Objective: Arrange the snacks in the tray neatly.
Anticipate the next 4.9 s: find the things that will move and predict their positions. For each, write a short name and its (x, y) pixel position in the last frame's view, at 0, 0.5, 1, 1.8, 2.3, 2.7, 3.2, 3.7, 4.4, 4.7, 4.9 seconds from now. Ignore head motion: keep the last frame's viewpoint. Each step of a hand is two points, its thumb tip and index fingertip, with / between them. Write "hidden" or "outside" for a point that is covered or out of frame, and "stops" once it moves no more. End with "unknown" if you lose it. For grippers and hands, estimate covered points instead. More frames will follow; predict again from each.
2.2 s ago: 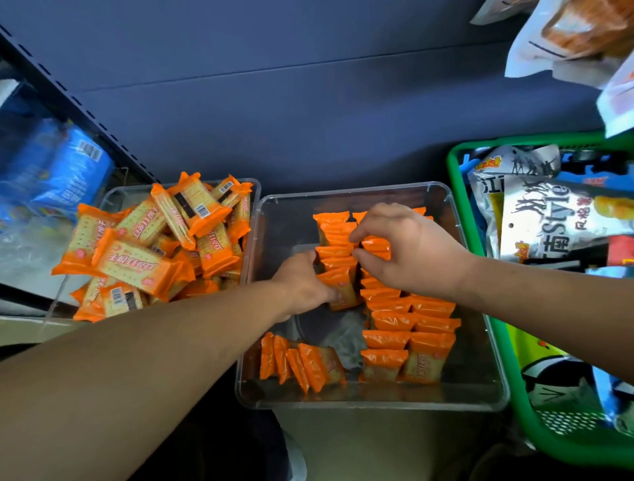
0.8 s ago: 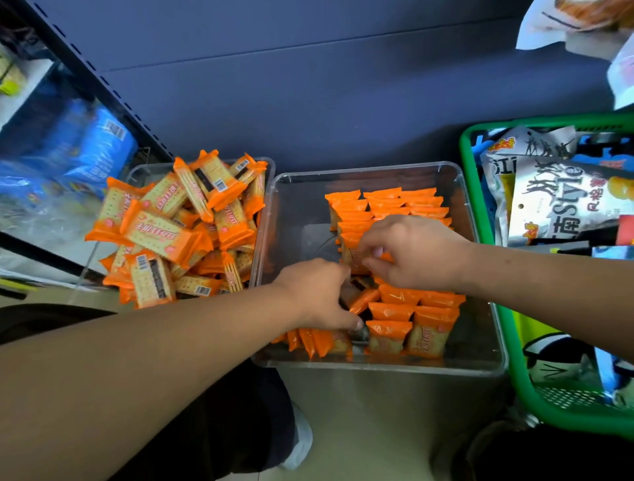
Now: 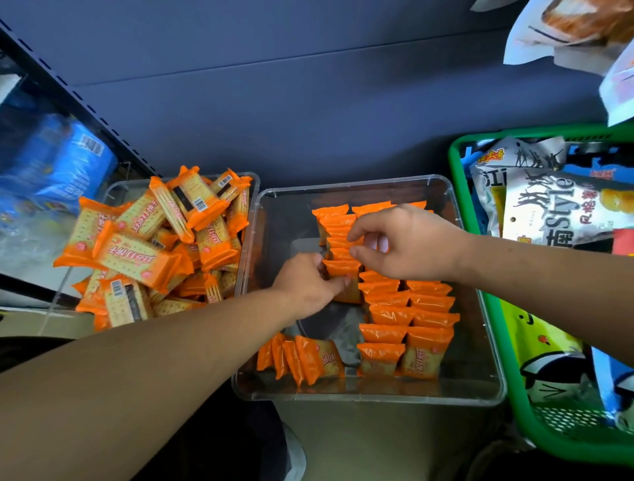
orange cracker packet: (320, 359) (321, 361) (323, 294) (342, 240) (304, 238) (340, 257) (343, 273) (347, 294) hidden hidden hidden
orange cracker packet: (294, 362) (300, 371) (298, 315) (297, 259) (325, 248) (332, 273) (339, 286) (344, 310) (338, 316) stops
orange cracker packet: (280, 356) (280, 356) (280, 356) (280, 356) (280, 356) (280, 356) (290, 364) (296, 296) (321, 275) (337, 267) (345, 264)
orange cracker packet: (265, 355) (265, 355) (265, 355) (265, 355) (265, 355) (265, 355) (262, 377) (266, 313) (293, 277) (298, 273) (299, 266)
left hand: (349, 279)/(337, 280) (338, 362)/(292, 355) (314, 300)/(317, 274) (280, 238)/(292, 229) (313, 205)/(321, 221) (320, 289)/(319, 242) (283, 365)/(286, 348) (289, 298)/(306, 257) (305, 282)/(314, 250) (293, 270)/(313, 237) (290, 261)/(311, 230)
right hand: (351, 247)/(346, 241) (333, 294)/(334, 299) (327, 289)/(313, 268) (352, 241)/(337, 238) (332, 250)/(312, 226) (333, 273)/(315, 222) (341, 293)/(331, 259) (344, 310)/(342, 263) (335, 284)/(315, 244) (353, 270)/(334, 237) (360, 266)/(339, 233)

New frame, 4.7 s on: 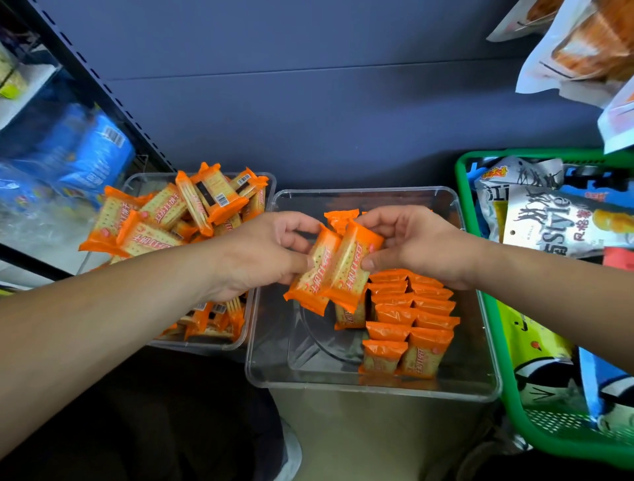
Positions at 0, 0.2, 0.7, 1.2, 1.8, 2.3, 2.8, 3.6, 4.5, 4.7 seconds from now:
orange cracker packet: (353, 266) (360, 264) (342, 268) (331, 299) (353, 302) stops
orange cracker packet: (315, 270) (316, 263) (331, 285) (333, 319) (352, 326) (348, 331) stops
orange cracker packet: (194, 203) (194, 203) (194, 203) (194, 203) (194, 203) (194, 203) (185, 194) (173, 183) (291, 188) (301, 183)
orange cracker packet: (218, 192) (218, 192) (218, 192) (218, 192) (218, 192) (218, 192) (218, 192) (214, 177) (369, 225) (390, 221)
left hand: (310, 266)/(329, 238) (307, 258)/(328, 231) (339, 281)/(337, 258) (319, 330)/(328, 287) (348, 328)/(339, 301) (319, 297)/(304, 272) (189, 199)/(184, 197) (157, 159)/(148, 139) (296, 198)/(296, 176) (298, 218)/(291, 150)
right hand: (365, 270)/(349, 238) (372, 267)/(354, 235) (340, 283)/(329, 241) (338, 321)/(335, 292) (359, 283)/(358, 270) (340, 285)/(358, 285) (245, 240)/(275, 260) (212, 173)/(224, 160) (361, 193)/(359, 167) (387, 201)/(377, 162)

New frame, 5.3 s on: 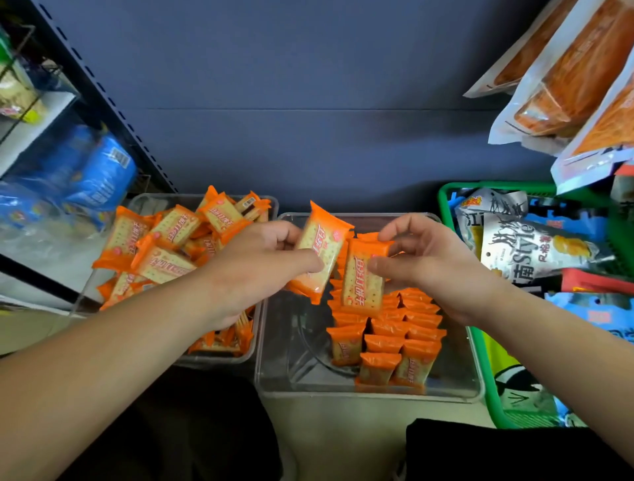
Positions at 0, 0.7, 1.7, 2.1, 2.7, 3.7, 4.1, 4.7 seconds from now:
orange cracker packet: (319, 252) (332, 362) (346, 373) (344, 365) stops
orange cracker packet: (364, 276) (343, 339) (345, 357) (347, 346) stops
orange cracker packet: (175, 227) (175, 227) (175, 227) (175, 227) hidden (164, 233) (174, 233) (222, 207)
orange cracker packet: (222, 213) (222, 213) (222, 213) (222, 213) (222, 213) (224, 219) (237, 223) (268, 199)
left hand: (320, 267)/(319, 256) (322, 366)/(321, 364) (358, 373)/(332, 360) (341, 346)/(327, 343) (172, 232)/(180, 226) (155, 277)/(147, 205) (173, 247)/(170, 219) (212, 204)/(206, 183)
right hand: (370, 271)/(377, 243) (345, 348)/(338, 329) (377, 366)/(370, 347) (372, 355)/(371, 339) (231, 232)/(234, 236) (198, 233)/(220, 194) (214, 230)/(233, 209) (250, 185)/(257, 191)

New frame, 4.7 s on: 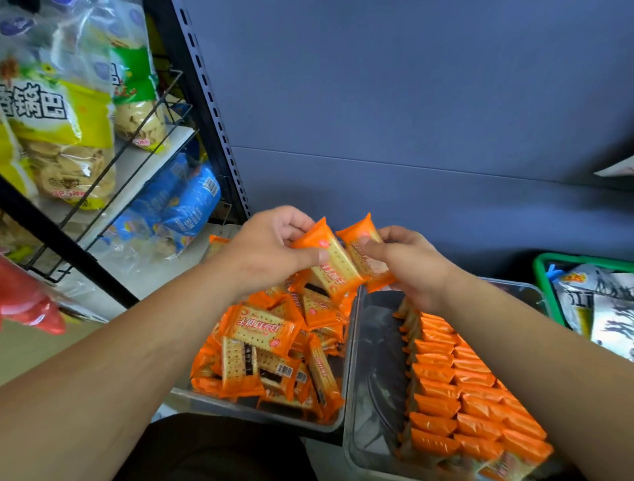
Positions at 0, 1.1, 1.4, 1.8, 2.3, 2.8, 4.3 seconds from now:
orange cracker packet: (330, 260) (386, 266) (396, 263) (395, 260) (401, 269) (396, 278) (401, 278)
orange cracker packet: (367, 253) (408, 268) (418, 266) (411, 263) (423, 273) (411, 281) (407, 266)
orange cracker packet: (315, 288) (335, 293) (345, 247) (368, 256) (366, 278) (380, 282) (393, 295)
left hand: (324, 257)/(319, 234) (334, 303)/(342, 270) (337, 232)/(350, 230) (355, 241)/(366, 233) (369, 254)/(372, 248) (378, 277)/(383, 228) (365, 302)/(365, 259)
right hand: (356, 239)/(358, 244) (398, 240)/(397, 250) (407, 235)/(407, 243) (401, 233)/(399, 238) (408, 240)/(411, 241) (393, 263)/(391, 256) (398, 296)/(399, 267)

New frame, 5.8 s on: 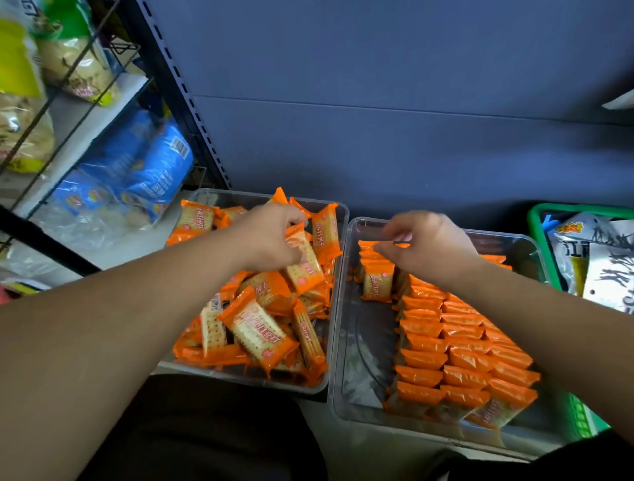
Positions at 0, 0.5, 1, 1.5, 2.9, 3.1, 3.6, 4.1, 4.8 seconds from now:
orange cracker packet: (303, 262) (326, 254) (378, 265) (380, 262) (396, 249) (392, 247) (390, 279) (379, 274) (383, 287)
orange cracker packet: (308, 336) (308, 336) (308, 312) (323, 246) (345, 259) (373, 268) (392, 296) (376, 288) (383, 301)
left hand: (307, 260)/(308, 224) (298, 289)/(291, 275) (301, 315)/(308, 302) (312, 256)/(312, 240) (345, 264)/(359, 226) (369, 263)/(368, 226) (300, 261)/(309, 252) (295, 260)/(296, 250) (335, 271)/(341, 224)
right hand: (377, 244)/(384, 235) (344, 244)/(342, 236) (381, 239)/(380, 233) (391, 237)/(388, 230) (414, 238)/(400, 226) (398, 233)/(384, 230) (382, 294)/(383, 272) (368, 284)/(382, 262) (379, 293)/(377, 263)

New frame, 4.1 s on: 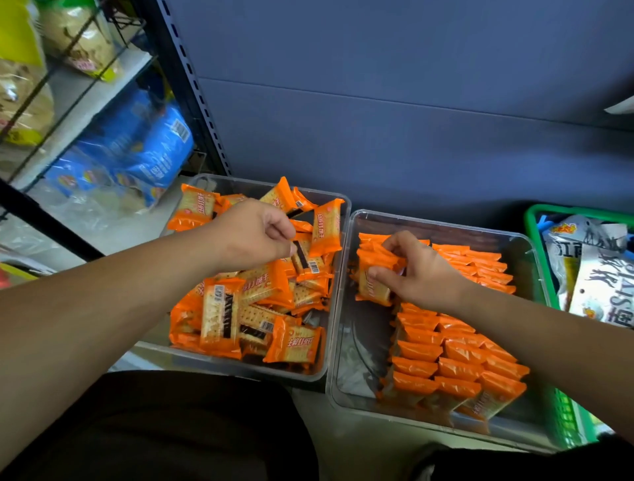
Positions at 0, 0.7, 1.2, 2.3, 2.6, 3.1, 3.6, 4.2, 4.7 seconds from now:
orange cracker packet: (379, 266) (382, 280) (384, 277) (384, 277) (384, 277) (384, 277) (384, 277) (384, 277) hidden
orange cracker packet: (375, 280) (381, 293) stops
orange cracker packet: (327, 227) (332, 227) (312, 206) (328, 241) (356, 222) (411, 234) (423, 227) (429, 227) (427, 244)
orange cracker packet: (263, 283) (263, 283) (263, 283) (278, 258) (306, 212) (336, 207) (389, 230) (402, 212) (410, 262)
left hand: (297, 248)/(298, 239) (336, 261)/(343, 215) (307, 215)/(309, 185) (281, 279)/(281, 246) (304, 206)/(320, 191) (332, 188)/(325, 192) (406, 240)/(381, 218) (399, 241)/(383, 201) (395, 259)/(409, 231)
right hand: (369, 276)/(382, 255) (378, 285)/(377, 255) (370, 254)/(375, 234) (347, 228)/(359, 198) (372, 224)/(373, 198) (423, 206)/(418, 220) (437, 205)/(415, 221) (441, 203)/(424, 217) (424, 220)/(414, 234)

